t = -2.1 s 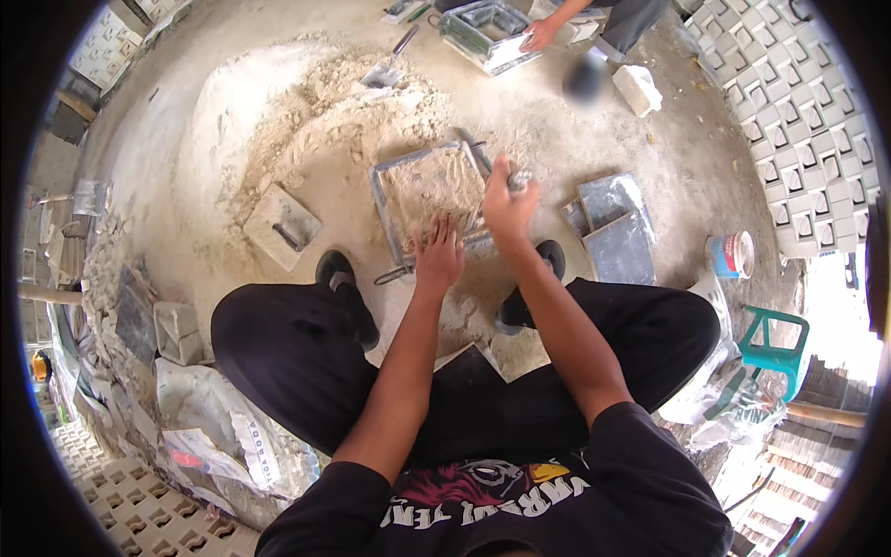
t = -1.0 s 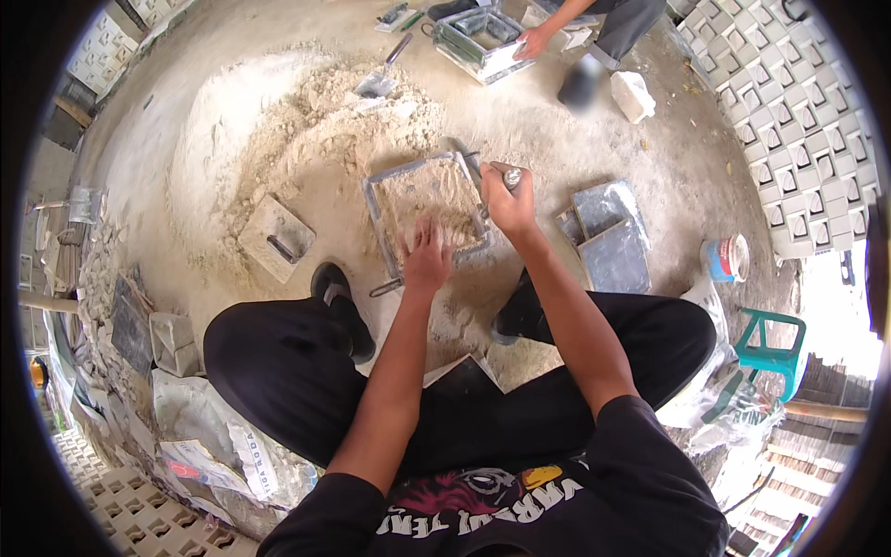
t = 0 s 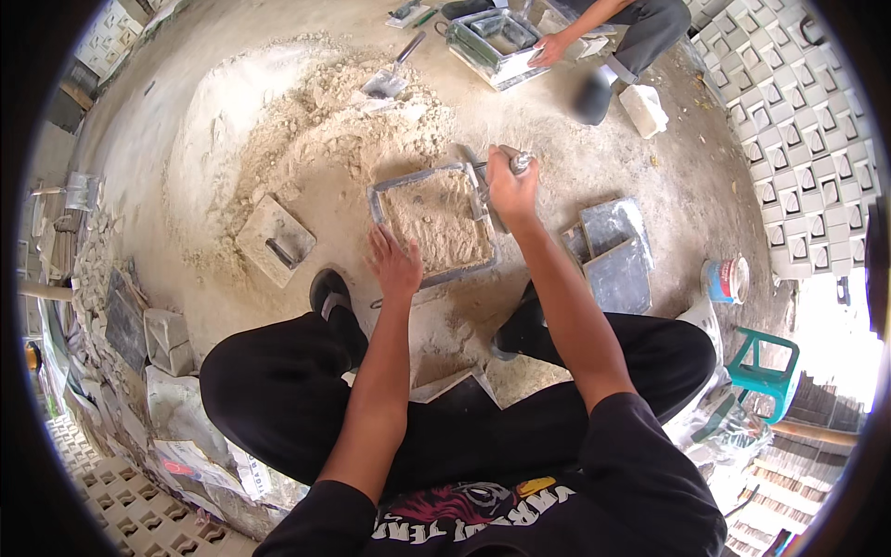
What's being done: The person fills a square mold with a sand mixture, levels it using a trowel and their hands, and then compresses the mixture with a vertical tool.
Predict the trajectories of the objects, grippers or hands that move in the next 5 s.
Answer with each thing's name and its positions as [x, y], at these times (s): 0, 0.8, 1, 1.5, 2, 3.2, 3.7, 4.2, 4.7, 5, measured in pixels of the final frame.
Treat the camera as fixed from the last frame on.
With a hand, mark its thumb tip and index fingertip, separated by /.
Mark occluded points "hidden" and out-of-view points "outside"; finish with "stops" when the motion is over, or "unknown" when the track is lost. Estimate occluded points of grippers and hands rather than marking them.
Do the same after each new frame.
metal hand tamper with flat block head: [501, 187] [488, 146] [488, 140] [483, 142] [495, 191] [504, 209] [481, 177] [450, 188] stops
left hand: [412, 244]/[378, 228] [415, 246]/[379, 227] [415, 249]/[379, 231] [415, 250]/[379, 229] [415, 247]/[379, 227] [428, 244]/[401, 222] [421, 248]/[393, 228] stops
right hand: [491, 147]/[493, 171] [478, 110]/[479, 133] [473, 105]/[477, 129] [473, 110]/[478, 136] [484, 156]/[479, 178] [491, 179]/[489, 200] [479, 126]/[471, 156] [440, 141]/[444, 171] [437, 149]/[443, 177] [447, 146]/[450, 181]

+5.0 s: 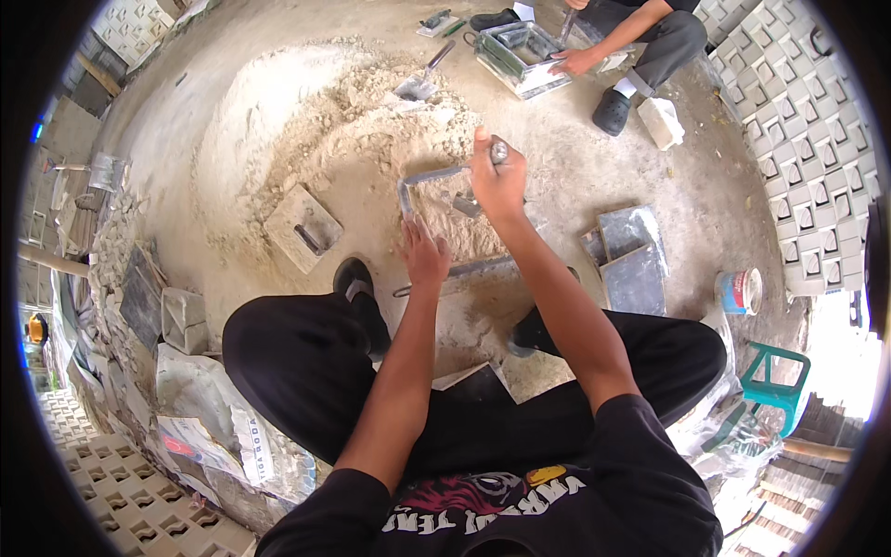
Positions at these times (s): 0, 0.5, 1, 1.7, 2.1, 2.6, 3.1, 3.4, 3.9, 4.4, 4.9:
metal hand tamper with flat block head: [483, 178] [482, 186] [479, 186] [441, 169] [422, 165] [423, 150] [449, 147] [463, 143] [496, 133] [502, 136] [492, 130]
left hand: [442, 237]/[417, 216] [439, 236]/[415, 219] [442, 234]/[423, 216] [420, 216]/[408, 202] [418, 216]/[409, 204] [414, 211]/[405, 201] [431, 210]/[412, 196] [429, 206]/[410, 189] [425, 207]/[408, 190] stops
right hand: [479, 136]/[480, 170] [478, 152]/[483, 163] [476, 141]/[478, 171] [427, 132]/[433, 158] [404, 129]/[413, 154] [404, 107]/[412, 133] [440, 106]/[446, 127] [450, 107]/[459, 129] [478, 102]/[485, 125] [484, 107]/[489, 130] [476, 104]/[483, 128]

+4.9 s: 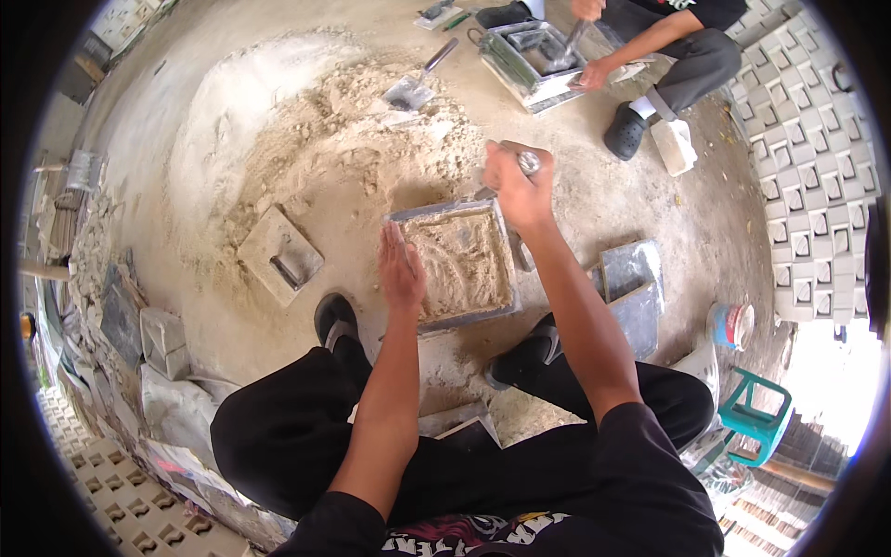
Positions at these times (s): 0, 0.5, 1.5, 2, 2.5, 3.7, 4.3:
metal hand tamper with flat block head: [504, 182] [484, 179] [508, 181] [466, 187] [428, 190] [419, 210] [448, 257]
left hand: [412, 245]/[395, 223] [411, 245]/[395, 222] [412, 244]/[396, 222] [414, 244]/[397, 222] [413, 245]/[394, 222] [415, 246]/[394, 223] [462, 223]/[451, 206]
right hand: [487, 146]/[493, 179] [478, 143]/[485, 176] [505, 148]/[512, 182] [462, 158]/[469, 189] [425, 157]/[436, 188] [434, 169]/[443, 200] [421, 148]/[432, 176]

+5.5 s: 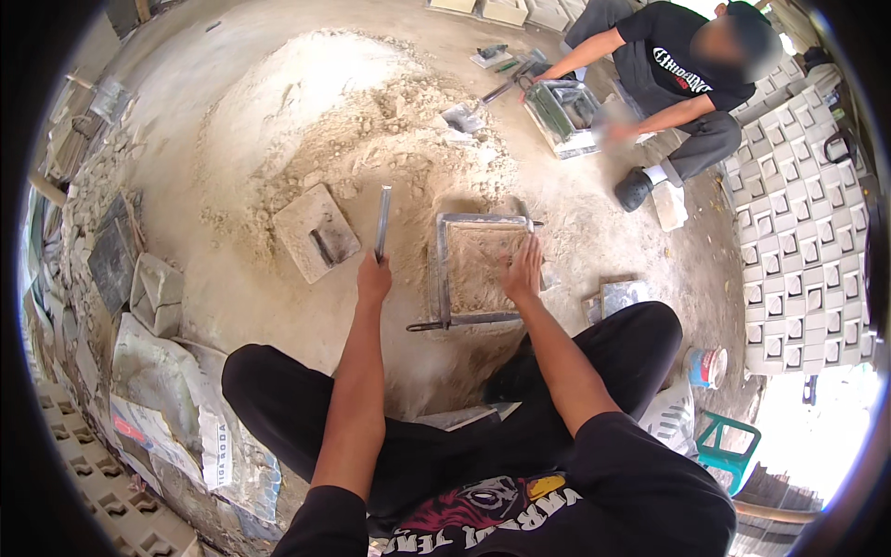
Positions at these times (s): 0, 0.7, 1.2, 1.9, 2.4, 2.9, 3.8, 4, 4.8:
metal hand tamper with flat block head: [380, 248] [387, 260] [377, 258] [378, 266] stops
wooden float trowel with black handle: [316, 234] [316, 234] [316, 234] [319, 229] [357, 207] [397, 187] [495, 239] [536, 280] [550, 290]
left hand: [385, 254]/[379, 257] [382, 268]/[376, 265] [376, 246]/[369, 243] [298, 255]/[298, 257] [308, 178]/[307, 176] [337, 187]/[337, 186] [379, 178]/[375, 183] [427, 220]/[424, 218] [497, 267]/[482, 240]
right hand: [502, 248]/[532, 234] [473, 260]/[493, 234] [457, 274]/[466, 249] [323, 242]/[335, 240] [345, 200]/[345, 221] [390, 169]/[391, 186] [474, 217]/[485, 238] [506, 258]/[520, 266] [523, 278]/[539, 283]

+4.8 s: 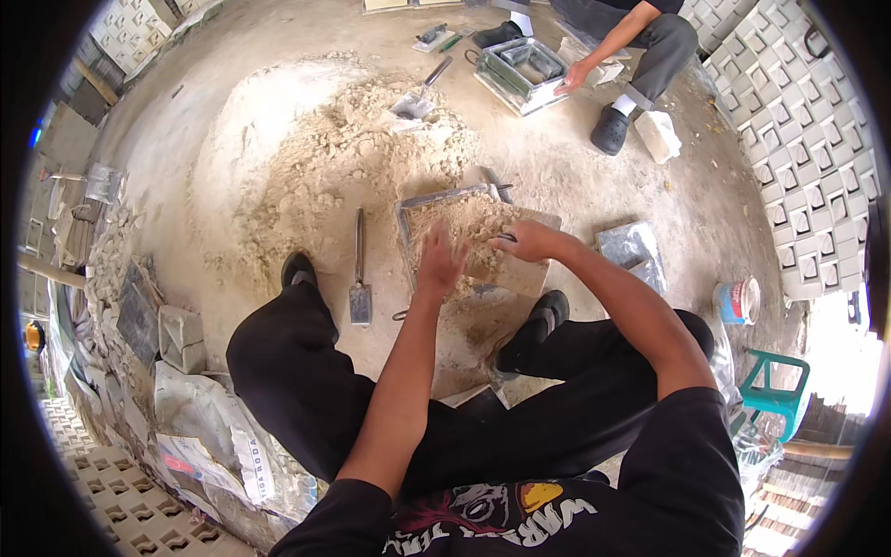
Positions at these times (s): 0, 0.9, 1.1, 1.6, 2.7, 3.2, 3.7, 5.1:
wooden float trowel with black handle: [521, 251] [533, 248] [525, 247] [537, 243] [427, 155] [590, 188] [601, 204] [576, 211]
left hand: [466, 240]/[446, 218] [453, 246]/[447, 227] [456, 246]/[450, 226] [451, 237]/[446, 220] [420, 242]/[399, 226] [482, 247]/[448, 214] [497, 255]/[487, 226] [463, 244]/[447, 211]
right hand: [493, 245]/[516, 247] [510, 244]/[530, 243] [504, 245]/[525, 243] [517, 235]/[535, 239] [421, 136]/[440, 154] [591, 167]/[599, 194] [606, 191]/[611, 212] [577, 202]/[587, 215]

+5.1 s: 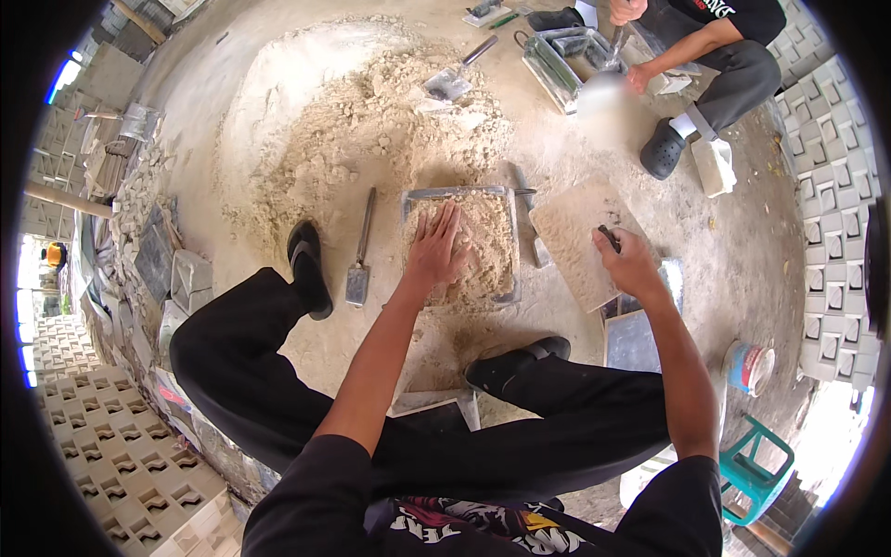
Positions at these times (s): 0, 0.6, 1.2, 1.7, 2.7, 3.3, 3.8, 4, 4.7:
left hand: [468, 246]/[458, 208] [462, 210]/[432, 186] [501, 239]/[500, 205] [464, 239]/[455, 205] [468, 275]/[445, 243] [465, 232]/[438, 208] [491, 225]/[470, 194] [506, 221]/[492, 189] [495, 267]/[494, 233]
right hand: [596, 233]/[606, 248] [594, 239]/[606, 251] [587, 243]/[600, 253] [591, 254]/[604, 261] [584, 250]/[599, 258] [590, 256]/[605, 264] stops

